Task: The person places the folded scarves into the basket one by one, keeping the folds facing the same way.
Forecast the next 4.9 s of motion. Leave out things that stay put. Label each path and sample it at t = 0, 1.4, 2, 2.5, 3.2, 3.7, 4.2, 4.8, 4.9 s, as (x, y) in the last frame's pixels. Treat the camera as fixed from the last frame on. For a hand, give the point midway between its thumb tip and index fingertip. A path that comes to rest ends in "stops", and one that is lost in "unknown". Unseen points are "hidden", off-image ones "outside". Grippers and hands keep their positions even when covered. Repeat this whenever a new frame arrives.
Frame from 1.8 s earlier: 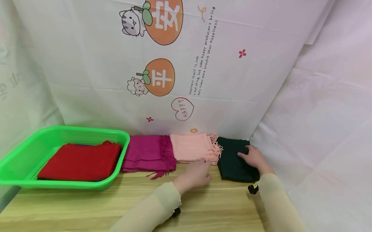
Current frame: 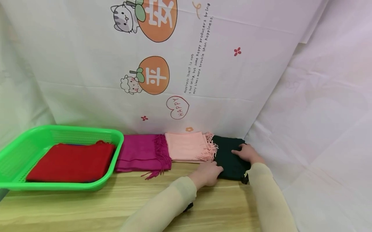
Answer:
dark green folded scarf: (232, 159) (233, 162) (233, 165) (232, 170) (228, 178) (226, 181) (221, 187) stops
left hand: (223, 175) (224, 180) (220, 181) (214, 184) (203, 189) (202, 186) (197, 183) (191, 178) (191, 179)
right hand: (240, 148) (239, 148) (239, 152) (240, 157) (240, 158) (236, 162) (234, 169) (228, 164) (227, 164)

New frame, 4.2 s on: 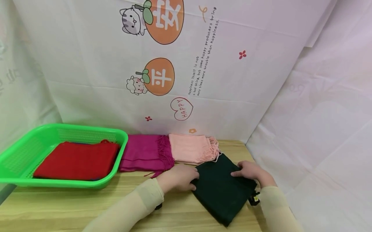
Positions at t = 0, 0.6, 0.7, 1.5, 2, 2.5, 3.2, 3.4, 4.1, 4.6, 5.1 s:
dark green folded scarf: (223, 189) (220, 189) (220, 189) (219, 190) (211, 192) (208, 193) (209, 192) (208, 192) (197, 195) (188, 197) (185, 197)
left hand: (199, 185) (194, 179) (194, 180) (192, 180) (182, 177) (180, 176) (185, 182) (184, 182) (170, 182) (161, 180) (159, 183)
right hand: (237, 172) (230, 166) (230, 166) (228, 168) (223, 174) (223, 173) (220, 167) (220, 167) (212, 173) (207, 180) (206, 169)

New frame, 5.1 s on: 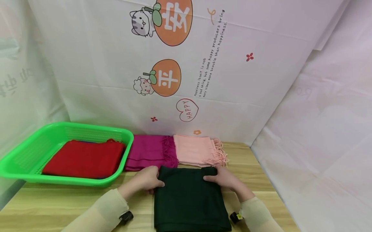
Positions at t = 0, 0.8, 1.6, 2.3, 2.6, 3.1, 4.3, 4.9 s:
left hand: (164, 184) (164, 204) (170, 204) (167, 208) (162, 203) (154, 205) (164, 200) (164, 199)
right hand: (211, 171) (205, 171) (204, 180) (205, 180) (203, 180) (203, 178) stops

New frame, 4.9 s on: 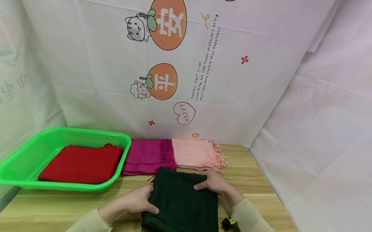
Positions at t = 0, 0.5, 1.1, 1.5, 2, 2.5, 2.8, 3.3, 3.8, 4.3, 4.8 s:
dark green folded scarf: (183, 201) (183, 201) (184, 200) (184, 199) (184, 197) (181, 194) (178, 192) (170, 186) (162, 180) (153, 176) (145, 172)
left hand: (161, 202) (161, 200) (161, 199) (161, 196) (161, 194) (157, 191) (153, 187) (149, 183) (136, 173) (129, 170) (123, 168)
right hand: (199, 180) (197, 181) (198, 180) (198, 179) (198, 176) (197, 176) (195, 174) (189, 166) (181, 161) (173, 156) (166, 150)

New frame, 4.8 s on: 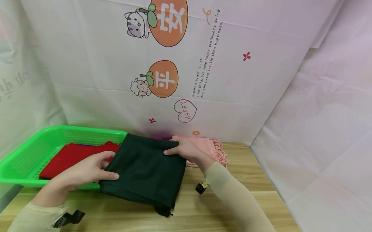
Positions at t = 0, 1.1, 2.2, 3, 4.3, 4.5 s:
dark green folded scarf: (146, 170) (128, 164) (112, 161) (99, 159) (85, 154) (82, 154)
left hand: (124, 167) (105, 159) (86, 153) (73, 152) (53, 150) (51, 149)
right hand: (167, 148) (151, 144) (135, 140) (126, 137) (111, 132) (108, 132)

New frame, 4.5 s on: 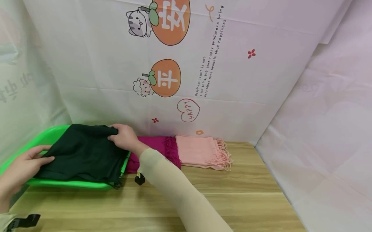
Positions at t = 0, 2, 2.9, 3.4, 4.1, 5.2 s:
left hand: (56, 149) (55, 158) (65, 160) unknown
right hand: (111, 132) (116, 137) (121, 144) (121, 145) (129, 148) (148, 150)

